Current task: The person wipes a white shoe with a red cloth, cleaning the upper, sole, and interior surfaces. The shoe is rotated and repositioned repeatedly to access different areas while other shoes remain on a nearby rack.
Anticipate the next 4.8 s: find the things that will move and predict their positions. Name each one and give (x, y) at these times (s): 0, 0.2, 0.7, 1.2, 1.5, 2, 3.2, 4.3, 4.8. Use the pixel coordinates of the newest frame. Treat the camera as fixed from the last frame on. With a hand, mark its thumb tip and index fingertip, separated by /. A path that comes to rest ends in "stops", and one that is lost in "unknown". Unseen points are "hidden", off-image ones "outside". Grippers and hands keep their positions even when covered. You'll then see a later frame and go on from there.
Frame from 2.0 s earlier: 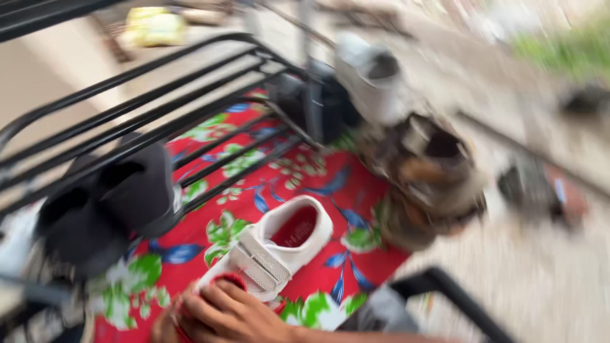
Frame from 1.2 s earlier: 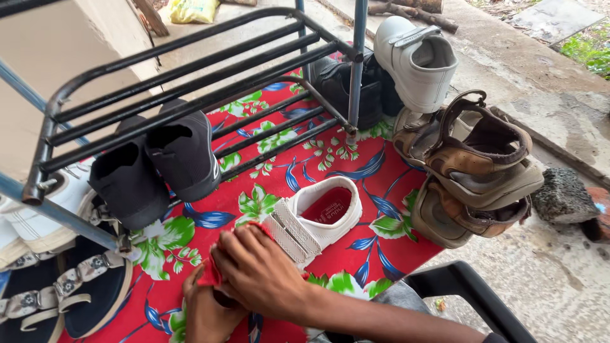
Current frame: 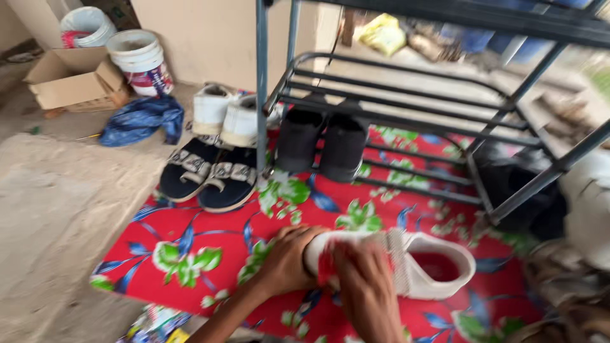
white velcro shoe with red insole: (393, 262) (392, 249) (374, 240) (374, 240) (377, 242) (372, 239) (376, 243) (372, 241) (372, 238)
red cloth: (338, 259) (325, 242) (318, 256) (311, 270) (313, 224) (312, 271) (308, 241) (366, 227) (355, 229)
left hand: (325, 283)/(325, 232) (329, 275)/(326, 228) (317, 271)/(314, 237) (324, 265)/(314, 219) (324, 279)/(310, 233) (318, 270)/(310, 221) (316, 272)/(313, 229) (324, 256)/(307, 255) (345, 286)/(325, 249)
right hand: (336, 280)/(337, 249) (323, 262)/(321, 229) (297, 244)/(303, 211) (338, 304)/(321, 262) (321, 241)/(315, 212) (334, 291)/(318, 266) (318, 279)/(316, 247) (387, 269)/(371, 241) (354, 257)/(358, 234)

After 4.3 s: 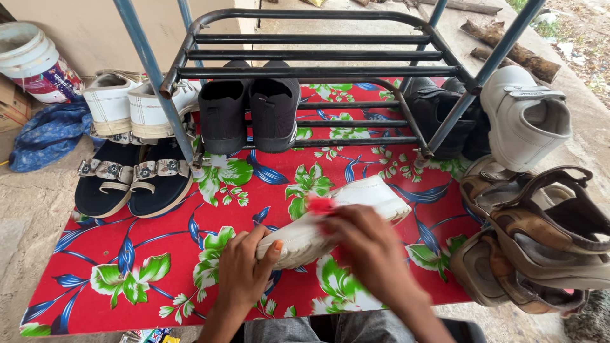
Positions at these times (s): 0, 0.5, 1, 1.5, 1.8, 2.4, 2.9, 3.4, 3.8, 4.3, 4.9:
white velcro shoe with red insole: (332, 223) (332, 220) (329, 221) (329, 222) (329, 220) (328, 222) (329, 219) (325, 224) (331, 223) (319, 236) (302, 240)
red cloth: (322, 210) (313, 211) (333, 208) (363, 189) (340, 212) (393, 217) (391, 215) (388, 213) (402, 212) (414, 244) (391, 294)
left hand: (282, 242)/(268, 242) (306, 270)/(286, 235) (296, 267)/(279, 237) (301, 266)/(284, 235) (301, 266)/(284, 234) (301, 267)/(283, 233) (282, 263)/(277, 245) (300, 267)/(283, 233) (298, 268)/(281, 233) (246, 250)/(266, 211) (356, 294)/(319, 248)
right hand: (344, 250)/(326, 223) (310, 241)/(313, 218) (327, 238)/(320, 227) (339, 209)/(346, 202) (308, 230)/(314, 223) (375, 192)/(385, 198) (243, 271)/(248, 253) (357, 207)/(369, 206) (394, 183)/(398, 190) (399, 217)/(397, 199) (372, 274)/(365, 251)

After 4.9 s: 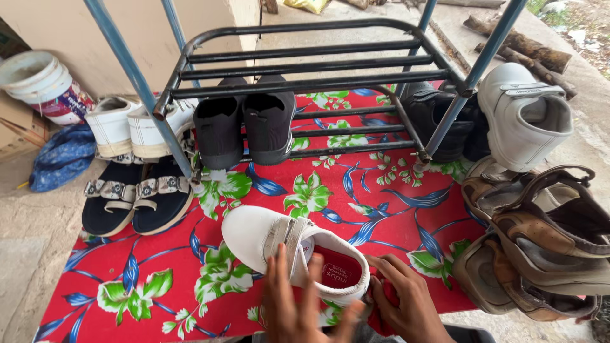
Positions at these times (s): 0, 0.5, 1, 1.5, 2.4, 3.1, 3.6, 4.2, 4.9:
white velcro shoe with red insole: (295, 252) (306, 265) (306, 268) (352, 184) (328, 116) (322, 120) stops
white shoe with buckled straps: (522, 115) (522, 115) (522, 115) (522, 115) (522, 115) (540, 101) (355, 215) (311, 231) (304, 262)
red cloth: (379, 307) (407, 257) (429, 279) (429, 279) (429, 279) (429, 279) (429, 279) (385, 270) (323, 248)
left hand: (354, 303)/(315, 258) (346, 324)/(313, 324) (307, 320)/(303, 321) (354, 257)/(331, 220) (333, 152)/(318, 115) (323, 260)/(313, 246) (355, 336)/(292, 248) (293, 282)/(266, 225) (286, 301)/(254, 235)
right hand: (372, 282)/(365, 259) (386, 241)/(401, 212) (388, 240)/(401, 212) (383, 270)/(397, 238) (504, 270)/(495, 246) (561, 95)/(571, 79) (350, 259)/(342, 245) (381, 302)/(387, 257) (333, 245)/(328, 227)

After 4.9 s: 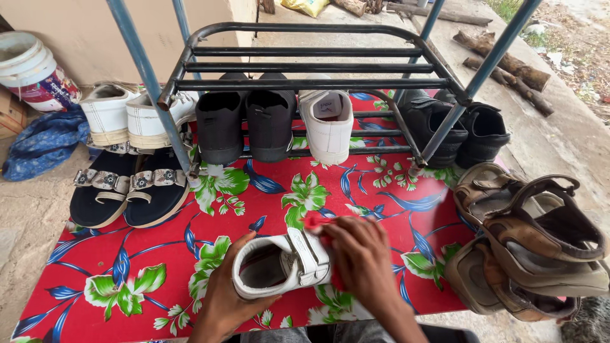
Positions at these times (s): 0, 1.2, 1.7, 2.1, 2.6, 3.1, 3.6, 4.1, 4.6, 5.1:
white shoe with buckled straps: (303, 259) (306, 263) (310, 260) (312, 259) (310, 261) (316, 262) (332, 248) (334, 250) (338, 238) (328, 242)
red cloth: (329, 243) (334, 256) (365, 248) (343, 240) (337, 237) (353, 255) (385, 230) (377, 228) (305, 235) (348, 224)
left hand: (284, 297)/(253, 232) (288, 295)/(269, 252) (288, 292)/(268, 250) (288, 294)/(269, 251) (287, 292)/(268, 249) (290, 295)/(274, 252) (315, 271)/(280, 221) (327, 295)/(285, 226) (310, 286)/(291, 240) (309, 290)/(283, 234)
right hand: (334, 242)/(328, 224) (310, 220)/(305, 222) (363, 232)/(359, 222) (341, 274)/(341, 242) (339, 231)/(335, 220) (330, 295)/(355, 260) (389, 227)/(389, 197) (373, 230)/(389, 204) (298, 275)/(295, 249) (362, 241)/(360, 211)

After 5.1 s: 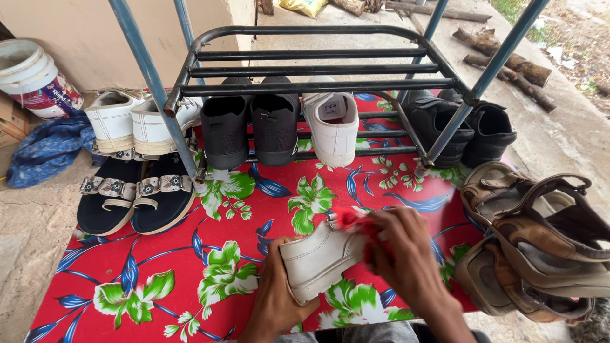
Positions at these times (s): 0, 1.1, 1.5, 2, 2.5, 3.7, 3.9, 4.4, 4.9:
red cloth: (360, 229) (370, 230) (321, 243) (333, 254) (356, 238) (358, 256) (343, 263) (400, 265) (347, 290)
right hand: (371, 244)/(369, 214) (362, 229)/(375, 227) (325, 251)/(319, 226) (336, 268)/(326, 253) (349, 236)/(357, 227) (360, 268)/(354, 249) (345, 281)/(337, 259) (396, 265)/(383, 242) (340, 295)/(329, 268)

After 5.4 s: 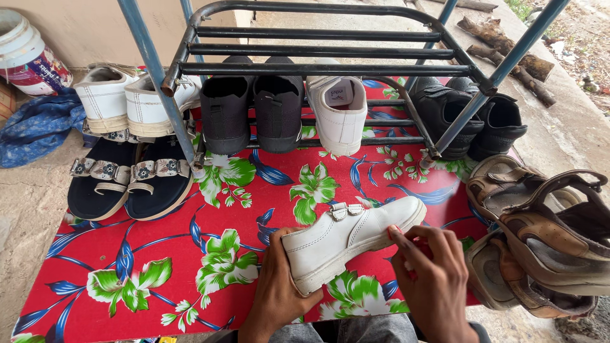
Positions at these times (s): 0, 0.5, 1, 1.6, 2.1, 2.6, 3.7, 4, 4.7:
red cloth: (408, 250) (355, 275) (426, 250) (350, 264) (283, 276) (392, 224) (323, 244) (345, 246) (334, 244)
left hand: (322, 289)/(292, 231) (317, 286)/(293, 231) (316, 287)/(292, 232) (319, 276)/(291, 232) (312, 271)/(297, 236) (323, 289)/(291, 229) (321, 287)/(290, 231) (320, 290)/(291, 231) (321, 302)/(296, 238)
right hand: (400, 251)/(392, 227) (351, 281)/(340, 254) (420, 247)/(412, 221) (318, 300)/(308, 278) (284, 294)/(283, 267) (399, 244)/(416, 200) (321, 278)/(324, 222) (348, 270)/(347, 236) (339, 266)/(330, 231)

